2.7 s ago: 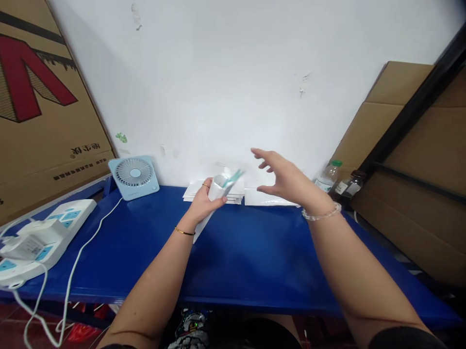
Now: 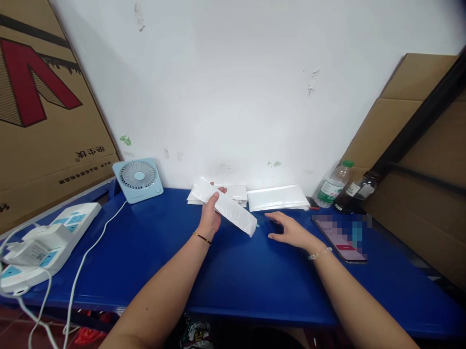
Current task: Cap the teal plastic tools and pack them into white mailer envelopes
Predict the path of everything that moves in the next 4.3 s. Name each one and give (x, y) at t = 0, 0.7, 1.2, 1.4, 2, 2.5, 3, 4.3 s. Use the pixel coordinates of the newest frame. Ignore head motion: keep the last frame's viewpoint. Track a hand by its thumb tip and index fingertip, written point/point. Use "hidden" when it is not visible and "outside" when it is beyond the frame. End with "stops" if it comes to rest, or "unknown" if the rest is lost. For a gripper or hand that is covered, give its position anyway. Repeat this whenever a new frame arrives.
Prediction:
white mailer envelope: (224, 206) (211, 195) (196, 176) (182, 206) (181, 216) stops
left hand: (218, 192)/(213, 183) (202, 182)/(203, 170) (210, 194)/(196, 163) (208, 215)/(208, 189) (227, 221)/(227, 223) (250, 220)/(251, 223) (246, 227)/(244, 225) (253, 238)/(246, 236)
right hand: (270, 235)/(264, 215) (250, 234)/(247, 218) (252, 234)/(246, 221) (252, 239)/(245, 224) (269, 231)/(262, 227) (260, 222)/(259, 224) (257, 228)/(256, 226) (276, 229)/(275, 228)

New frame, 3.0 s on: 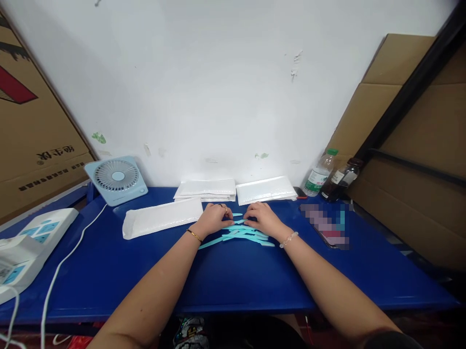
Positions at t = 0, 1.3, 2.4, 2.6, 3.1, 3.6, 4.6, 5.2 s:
left hand: (234, 222)/(232, 220) (240, 233)/(233, 232) (216, 234)/(214, 235) (226, 219)/(223, 221) (237, 221)/(234, 225) (233, 216)/(232, 218) (237, 216)/(233, 221) (228, 211)/(227, 208)
right hand: (245, 222)/(245, 220) (264, 222)/(263, 221) (260, 230)/(260, 228) (261, 230)/(261, 229) (260, 218)/(260, 219) (255, 213)/(257, 219) (260, 217)/(261, 219) (260, 233)/(261, 229)

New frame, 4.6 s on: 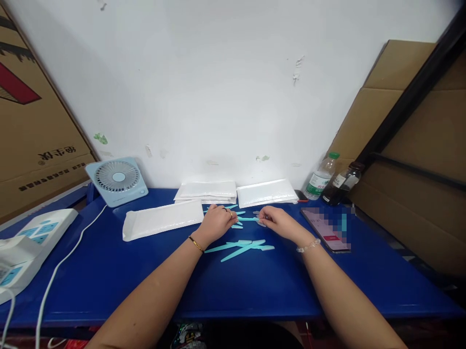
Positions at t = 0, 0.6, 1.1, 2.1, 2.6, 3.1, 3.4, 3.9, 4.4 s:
teal plastic tool: hidden (252, 243) (252, 243) (252, 243) (248, 246) (238, 223) (234, 220) (240, 222) (242, 225)
clear plastic cap: hidden hidden hidden hidden (260, 245) (268, 215) (263, 210) (257, 215) (252, 222)
left hand: (238, 219)/(233, 224) (229, 214)/(228, 210) (243, 231)/(239, 234) (230, 222)/(228, 225) (245, 245)/(245, 241) (237, 223)/(236, 230) (240, 221)/(241, 230) (243, 225)/(243, 237) (243, 228)/(243, 241)
right hand: (261, 221)/(262, 222) (260, 237)/(262, 233) (256, 232)/(262, 232) (254, 225)/(259, 225) (260, 248)/(260, 245) (268, 219)/(268, 220) (267, 214)/(264, 211) (262, 214)/(260, 216) (257, 222)/(256, 223)

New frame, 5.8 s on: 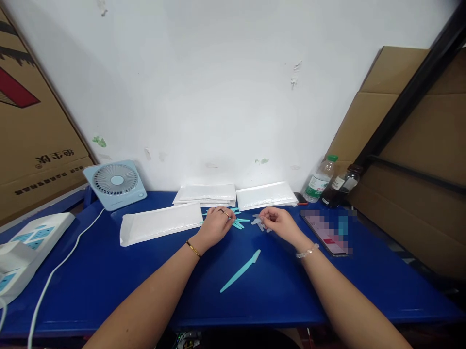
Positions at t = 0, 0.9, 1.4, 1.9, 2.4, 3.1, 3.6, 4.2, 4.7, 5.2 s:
teal plastic tool: hidden (235, 218) (246, 247) (244, 257) stops
teal plastic tool: hidden hidden hidden hidden (234, 221) (235, 247) stops
teal plastic tool: hidden hidden hidden hidden hidden hidden (231, 226) (232, 230) (238, 232) (232, 243)
clear plastic cap: hidden hidden hidden hidden hidden hidden (254, 224) (250, 228) (247, 232) hidden
left hand: (233, 218)/(235, 221) (236, 217)/(236, 222) (248, 246)/(249, 249) (227, 221)/(228, 219) (234, 221)/(233, 223) (230, 226)/(232, 223) (230, 223)/(228, 226) (230, 227)/(230, 231) (236, 231)/(236, 235) (226, 222)/(229, 218)
right hand: (261, 219)/(261, 220) (263, 212)/(263, 216) (271, 221)/(269, 221) (268, 227)/(267, 227) (262, 219)/(260, 219) (265, 223)/(263, 225) (260, 226)/(260, 228) (258, 227)/(255, 230) (249, 232)/(247, 235) (272, 224)/(267, 222)

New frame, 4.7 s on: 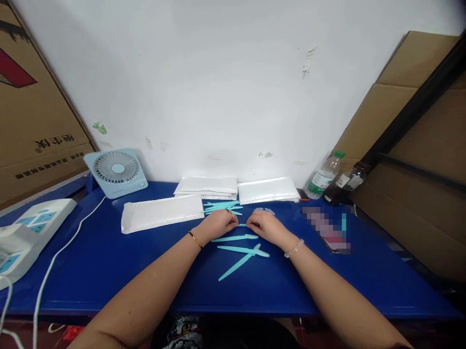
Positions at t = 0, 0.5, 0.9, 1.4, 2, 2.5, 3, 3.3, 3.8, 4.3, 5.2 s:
teal plastic tool: (239, 225) (232, 235) stops
teal plastic tool: hidden hidden (228, 215) (234, 220) (239, 227) (236, 231) stops
clear plastic cap: hidden hidden (255, 219) (250, 222) (248, 228) hidden hidden hidden hidden hidden hidden
left hand: (236, 224)/(236, 227) (227, 214)/(230, 211) (229, 215)/(230, 214) (237, 218)/(235, 219) (238, 223)/(236, 220) (231, 219)/(229, 220) (231, 215)/(230, 220) (232, 216)/(234, 217) (233, 217)/(233, 221) (237, 219)/(237, 222) (233, 220)/(233, 212)
right hand: (249, 225)/(247, 229) (272, 218)/(267, 217) (262, 221)/(261, 221) (257, 223)/(255, 223) (251, 229)/(250, 230) (268, 217)/(265, 217) (257, 218)/(255, 220) (260, 218)/(256, 220) (257, 219)/(251, 221) (248, 221)/(244, 222) (264, 218)/(261, 216)

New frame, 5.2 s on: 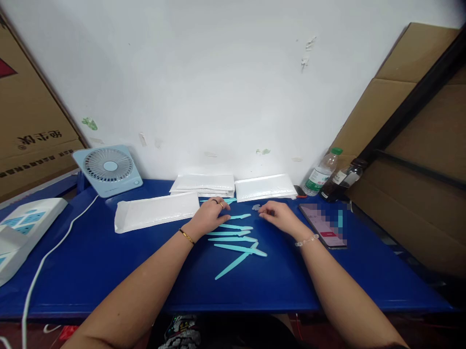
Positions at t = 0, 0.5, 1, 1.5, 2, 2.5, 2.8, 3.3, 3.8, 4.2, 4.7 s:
clear plastic cap: hidden hidden hidden hidden hidden hidden hidden hidden hidden (275, 217) (267, 223)
left hand: (230, 218)/(230, 210) (239, 228)/(242, 215) (223, 214)/(223, 217) (224, 213)/(225, 216) (224, 213)/(225, 216) (231, 218)/(230, 216) (229, 217)/(229, 222) (229, 216)/(228, 221) (233, 219)/(233, 223) (216, 206)/(219, 202) (206, 209)/(208, 213)
right hand: (260, 215)/(258, 213) (264, 215)/(257, 213) (264, 214)/(261, 215) (254, 214)/(250, 216) (255, 215)/(251, 217) (256, 226)/(258, 223) (264, 224)/(259, 225) (260, 219)/(254, 220) (251, 220)/(246, 214) (277, 210)/(275, 207) (271, 223)/(269, 221)

